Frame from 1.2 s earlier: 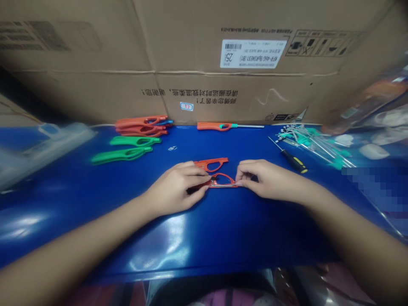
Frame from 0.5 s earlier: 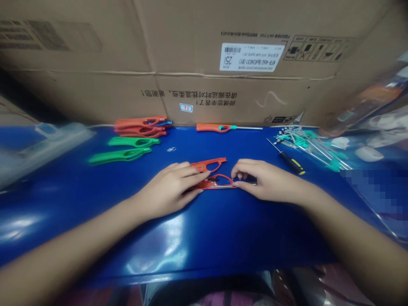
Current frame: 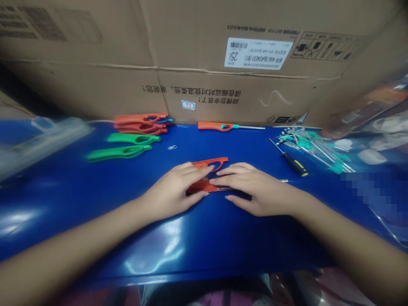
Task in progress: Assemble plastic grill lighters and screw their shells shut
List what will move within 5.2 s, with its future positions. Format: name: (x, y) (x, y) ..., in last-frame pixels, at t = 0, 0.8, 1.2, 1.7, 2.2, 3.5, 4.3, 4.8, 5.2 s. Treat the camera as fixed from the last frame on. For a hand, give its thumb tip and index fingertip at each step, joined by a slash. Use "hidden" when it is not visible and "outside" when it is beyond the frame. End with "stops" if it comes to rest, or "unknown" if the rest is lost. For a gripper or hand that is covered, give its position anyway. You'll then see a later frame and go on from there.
orange lighter shell half with internal parts: (205, 185) (210, 186) (211, 187) (213, 186) stops
metal nozzle tube with teal collar: (283, 181) (275, 182) (276, 184) (286, 183) (260, 187) (245, 186) (245, 188) stops
left hand: (206, 192)/(216, 171) (209, 192)/(217, 188) (209, 192)/(218, 188) stops
right hand: (229, 200)/(213, 189) (222, 194)/(219, 192) (223, 193)/(220, 193) (228, 191)/(229, 194) (238, 190)/(239, 195) (249, 186)/(249, 192) (248, 189)/(254, 195) (247, 194)/(253, 195) (247, 193)/(245, 189)

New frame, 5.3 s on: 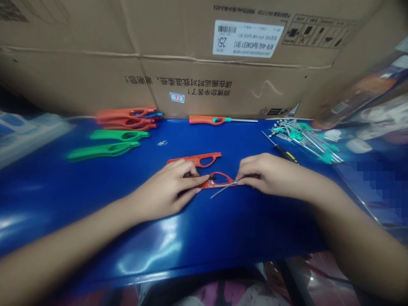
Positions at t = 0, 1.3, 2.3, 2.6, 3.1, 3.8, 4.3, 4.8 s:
orange lighter shell half with internal parts: (207, 183) (202, 184) (199, 186) stops
left hand: (199, 189)/(213, 181) (199, 192)/(210, 172) (207, 192)/(211, 178) (207, 191)/(211, 177) (207, 193)/(212, 179) (207, 191)/(213, 177) stops
right hand: (241, 181)/(241, 187) (230, 185)/(225, 184) (220, 193)/(220, 194) (218, 192)/(221, 193) (219, 190)/(219, 193) (218, 189)/(217, 194) (219, 188)/(219, 195) (219, 190)/(221, 196)

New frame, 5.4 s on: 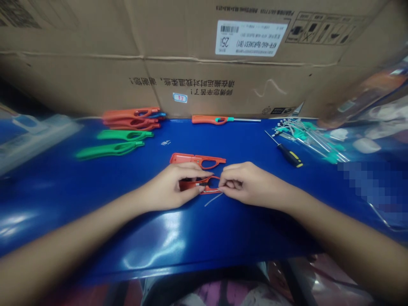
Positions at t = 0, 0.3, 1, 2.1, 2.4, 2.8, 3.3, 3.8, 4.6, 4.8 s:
teal plastic trigger: hidden hidden hidden hidden hidden (251, 143) (245, 150) (218, 179) (215, 181) (214, 181)
left hand: (203, 188)/(216, 177) (203, 189)/(215, 176) (200, 189)/(211, 181) stops
right hand: (224, 188)/(225, 194) (236, 162)/(234, 166) (280, 136)/(284, 129) (278, 132)/(281, 128) (284, 128)/(284, 128) (253, 139)/(253, 141) (250, 154)/(253, 156) (229, 180)/(232, 184) (224, 185)/(228, 189) (224, 185)/(228, 189)

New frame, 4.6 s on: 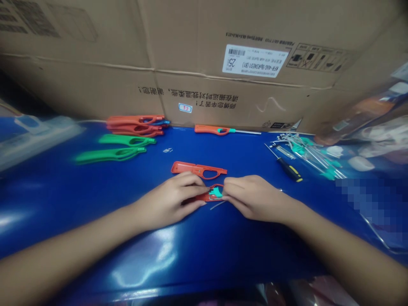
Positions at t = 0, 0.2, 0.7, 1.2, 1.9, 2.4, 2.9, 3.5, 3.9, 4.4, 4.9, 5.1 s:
orange lighter shell half with internal parts: (205, 196) (203, 196) (201, 197) (201, 197) (199, 201) (199, 196) (202, 194) (202, 196) (203, 198) (206, 195) (211, 191) (215, 192)
left hand: (204, 202)/(212, 195) (203, 202)/(213, 193) (203, 203)/(213, 193) (203, 202)/(212, 193) (206, 206)/(217, 193) (209, 199)/(210, 198) (206, 195)/(212, 188) (206, 195)/(212, 189) (208, 197)/(214, 191) (205, 201)/(217, 188) (200, 200)/(217, 191) (200, 205)/(222, 195)
right hand: (226, 197)/(230, 202) (226, 197)/(229, 202) (229, 197)/(229, 202) (227, 198)/(228, 203) (219, 203)/(221, 205) (218, 203)/(210, 192) (236, 195)/(234, 198) (238, 199)/(244, 208) (229, 198)/(234, 202) (232, 194)/(239, 195) (282, 147)/(280, 146) (286, 156)/(284, 155)

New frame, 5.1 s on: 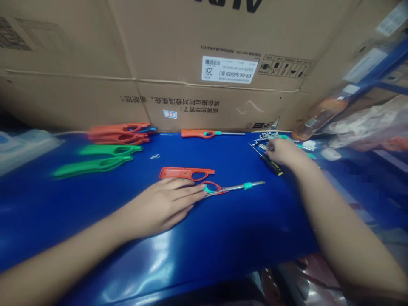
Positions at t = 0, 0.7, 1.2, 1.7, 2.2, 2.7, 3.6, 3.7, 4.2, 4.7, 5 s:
orange lighter shell half with internal parts: (203, 192) (201, 193) (193, 194) stops
clear lighter gas tank: (263, 147) (215, 175) (203, 193) (189, 184) (188, 191) stops
left hand: (190, 207)/(210, 195) (192, 198)/(207, 185) (195, 200)/(203, 191) (187, 192)/(190, 188) (188, 199)/(193, 194) (189, 199)/(194, 194) (190, 199)/(194, 194) (189, 198)/(194, 195) (190, 198)/(194, 194) (191, 198)/(196, 193) (191, 197)/(197, 192)
right hand: (268, 153)/(267, 152) (217, 174)/(216, 174) (203, 202)/(203, 191) (210, 201)/(207, 198) (209, 191)/(210, 193) stops

